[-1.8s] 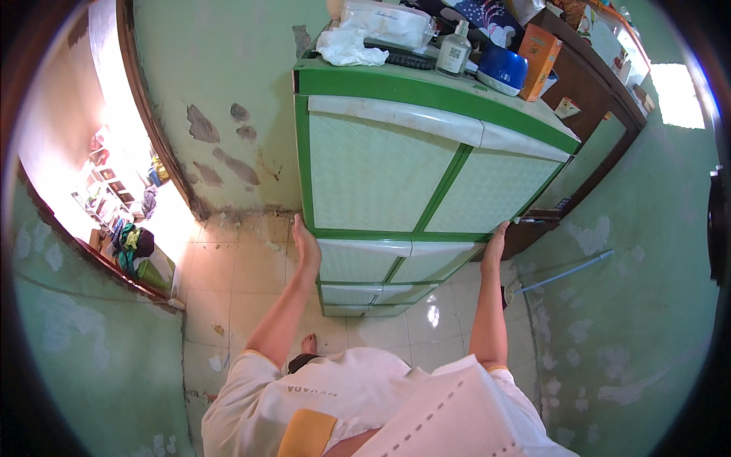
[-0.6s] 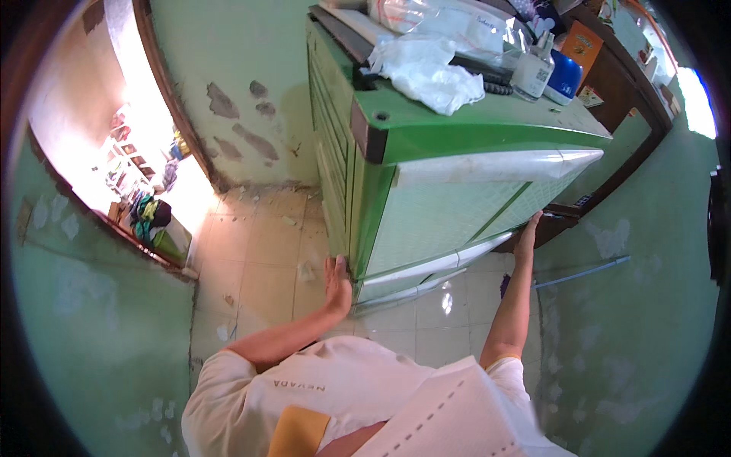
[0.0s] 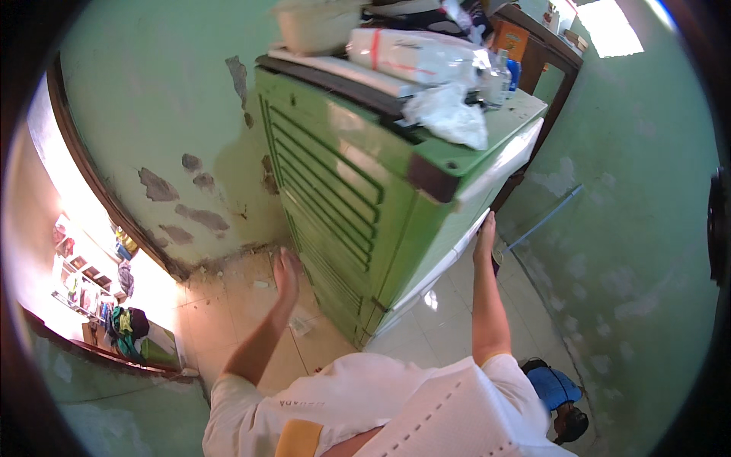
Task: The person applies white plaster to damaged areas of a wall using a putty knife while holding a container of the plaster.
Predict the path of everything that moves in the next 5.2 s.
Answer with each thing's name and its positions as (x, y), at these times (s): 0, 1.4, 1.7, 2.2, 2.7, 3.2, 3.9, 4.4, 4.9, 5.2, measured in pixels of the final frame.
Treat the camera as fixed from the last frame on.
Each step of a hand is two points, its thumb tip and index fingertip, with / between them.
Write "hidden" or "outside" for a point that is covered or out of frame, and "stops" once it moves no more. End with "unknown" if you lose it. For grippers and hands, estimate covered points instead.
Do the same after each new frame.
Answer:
green plastic cabinet: (383, 206) (394, 225) (410, 233) (421, 228) (427, 236) (435, 244) (443, 251) (439, 245) (423, 245) (398, 236)
left hand: (285, 250)/(294, 255) (303, 208)/(316, 216) (308, 229)/(317, 237) (321, 261)/(328, 261) (333, 289)/(334, 285) (359, 331)/(354, 321) (377, 350)/(363, 335) (367, 347)/(364, 335) (334, 241)/(336, 247) (347, 189)/(351, 193)
right hand: (491, 215)/(484, 211) (447, 311)/(461, 307) (473, 317)/(475, 319) (490, 326)/(497, 313) (504, 321)/(509, 305) (524, 320)/(525, 304) (530, 315)/(528, 297) (511, 327)/(522, 322) (469, 377)/(501, 362) (426, 366)/(474, 363)

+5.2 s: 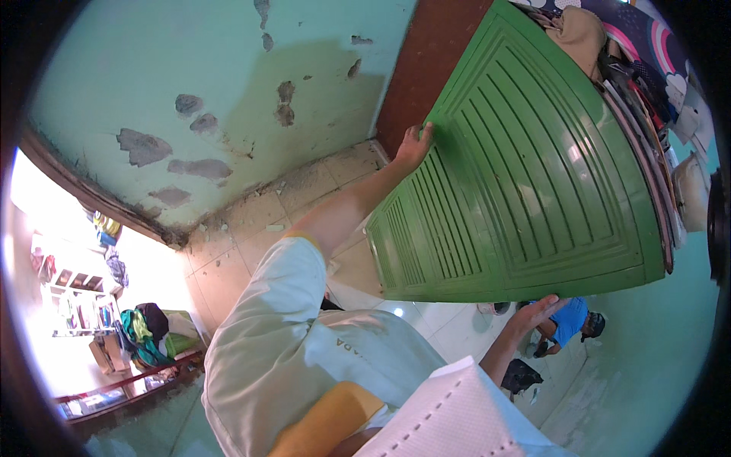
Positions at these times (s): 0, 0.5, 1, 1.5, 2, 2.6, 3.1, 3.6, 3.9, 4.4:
green plastic cabinet: (508, 183) (519, 190) (522, 221) (527, 225) (525, 225) (526, 221) (514, 228) (530, 218) (549, 236) (532, 241)
left hand: (430, 125)/(419, 126) (442, 106)/(434, 110) (440, 116)/(432, 120) (454, 150)/(434, 146) (465, 193)/(439, 178) (468, 240)/(443, 210) (464, 250)/(443, 219) (446, 249)/(439, 219) (442, 256)/(441, 228) (384, 217)/(381, 223)
right hand: (555, 298)/(572, 291) (551, 291)/(562, 285) (560, 300)/(565, 292) (582, 318)/(582, 313) (604, 322)/(604, 306) (611, 323)/(611, 307) (612, 315)/(613, 302) (605, 324)/(608, 316) (592, 355)/(591, 346) (566, 344)/(567, 341)

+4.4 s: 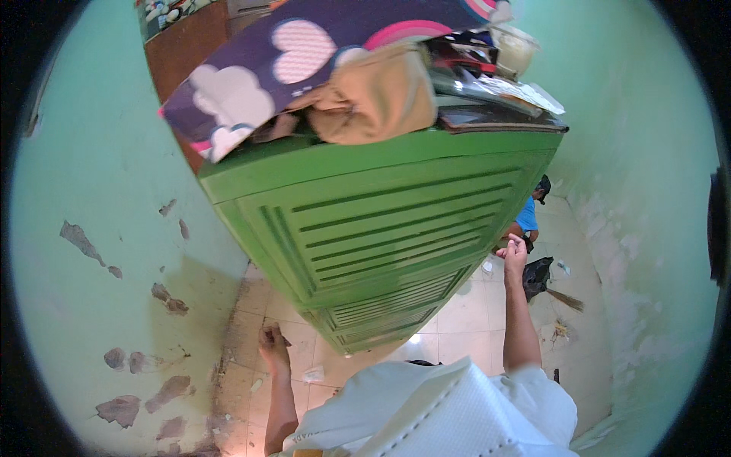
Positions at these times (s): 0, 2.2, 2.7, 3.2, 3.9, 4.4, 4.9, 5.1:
round plastic tub of plaster: (512, 51) (512, 51) hidden hidden (276, 379) (224, 381) (205, 354) (193, 344)
left hand: (273, 325)/(277, 330) (304, 376)/(308, 378) (306, 381)/(311, 383) (308, 379)/(317, 382) (254, 422)/(272, 400) (219, 399)/(230, 392) (196, 368)/(206, 368) (181, 356)/(192, 356)

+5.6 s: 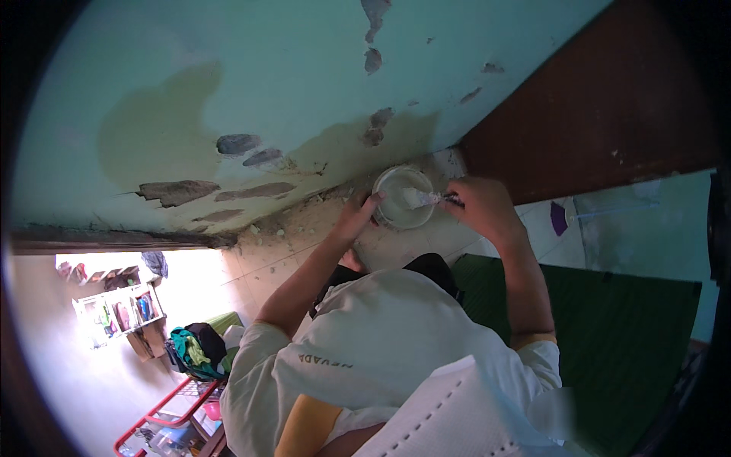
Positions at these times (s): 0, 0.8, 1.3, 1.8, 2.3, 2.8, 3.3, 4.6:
round plastic tub of plaster: (404, 197) (391, 139) (410, 158) (422, 154) (398, 156) (371, 164) (382, 151) (424, 136)
putty knife: (434, 199) (419, 129) (425, 155) (450, 160) (471, 132) (471, 132) (471, 132) (479, 127)
left hand: (381, 192)/(381, 196) (369, 144)/(365, 149) (393, 161)/(376, 159) (405, 153)/(394, 154) (377, 153)/(376, 155) (354, 163)/(355, 160) (365, 150)/(367, 149) (410, 132)/(393, 134)
right hand: (448, 202)/(456, 193) (451, 125)/(450, 118) (454, 149)/(454, 145) (467, 162)/(465, 156) (497, 108)/(491, 105) (475, 72)/(484, 82) (492, 73)/(497, 81) (478, 134)/(476, 133)

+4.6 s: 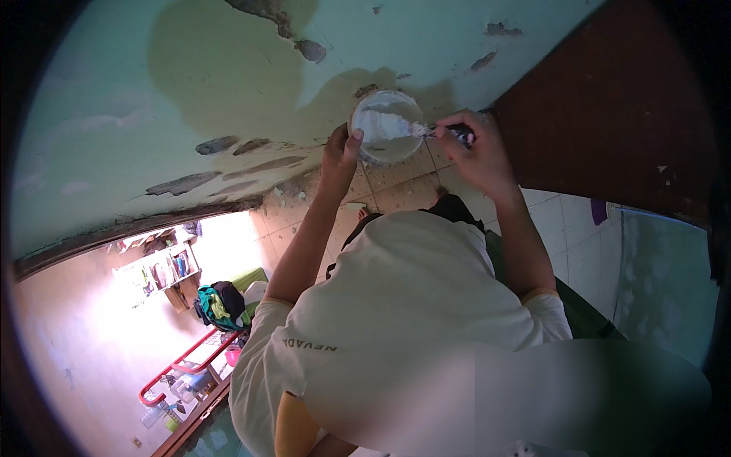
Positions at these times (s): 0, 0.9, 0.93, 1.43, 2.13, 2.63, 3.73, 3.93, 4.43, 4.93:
round plastic tub of plaster: (387, 128) (390, 132) (390, 132) (396, 114) (432, 87) (375, 118) (366, 146) (367, 147) (365, 148) (360, 151)
putty knife: (426, 130) (419, 135) (421, 135) (443, 125) (521, 86) (532, 53) (526, 27) (527, 24) (521, 28) (523, 29)
left hand: (360, 130)/(355, 125) (363, 134)/(360, 126) (363, 134)/(361, 126) (360, 114)/(374, 120) (402, 82)/(411, 86) (344, 123)/(353, 124) (337, 152)/(348, 150) (338, 152)/(349, 150) (336, 154)/(346, 150) (332, 156)/(344, 154)
right hand: (441, 132)/(442, 128) (444, 131)/(442, 131) (448, 128)/(445, 130) (486, 137)/(477, 133) (542, 115)/(533, 107) (549, 69)/(544, 71) outside/(557, 14) outside/(556, 5) outside/(537, 19) outside/(555, 16)

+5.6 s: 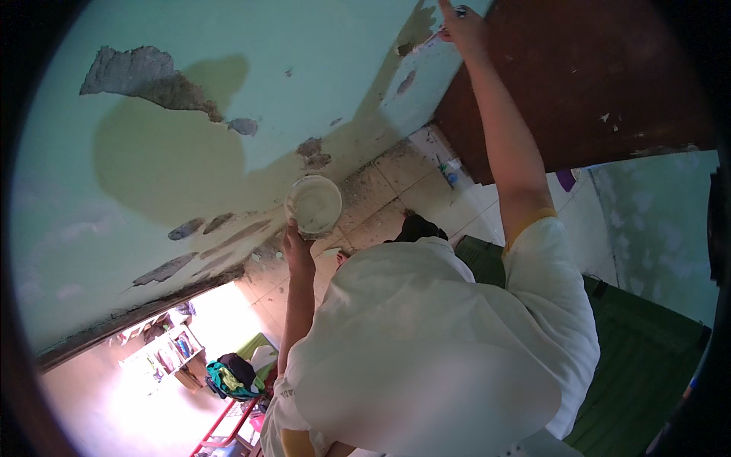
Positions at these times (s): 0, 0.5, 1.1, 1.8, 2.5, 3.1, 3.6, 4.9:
round plastic tub of plaster: (313, 206) (311, 207) (310, 215) (303, 223) (306, 222) (311, 222) stops
putty knife: (429, 40) (446, 33) (430, 63) (410, 69) (415, 77) (399, 68) (402, 64) (417, 83)
left hand: (288, 220)/(300, 211) (287, 223)/(297, 214) (286, 229)/(296, 221) (279, 236)/(290, 229) (282, 234)/(293, 227) stops
right hand: outside/(453, 12) outside/(466, 16) (419, 76)/(432, 70) (391, 79)/(418, 72) (394, 88)/(418, 83) (378, 83)/(405, 77) (380, 78)/(401, 70) (416, 90)/(412, 87)

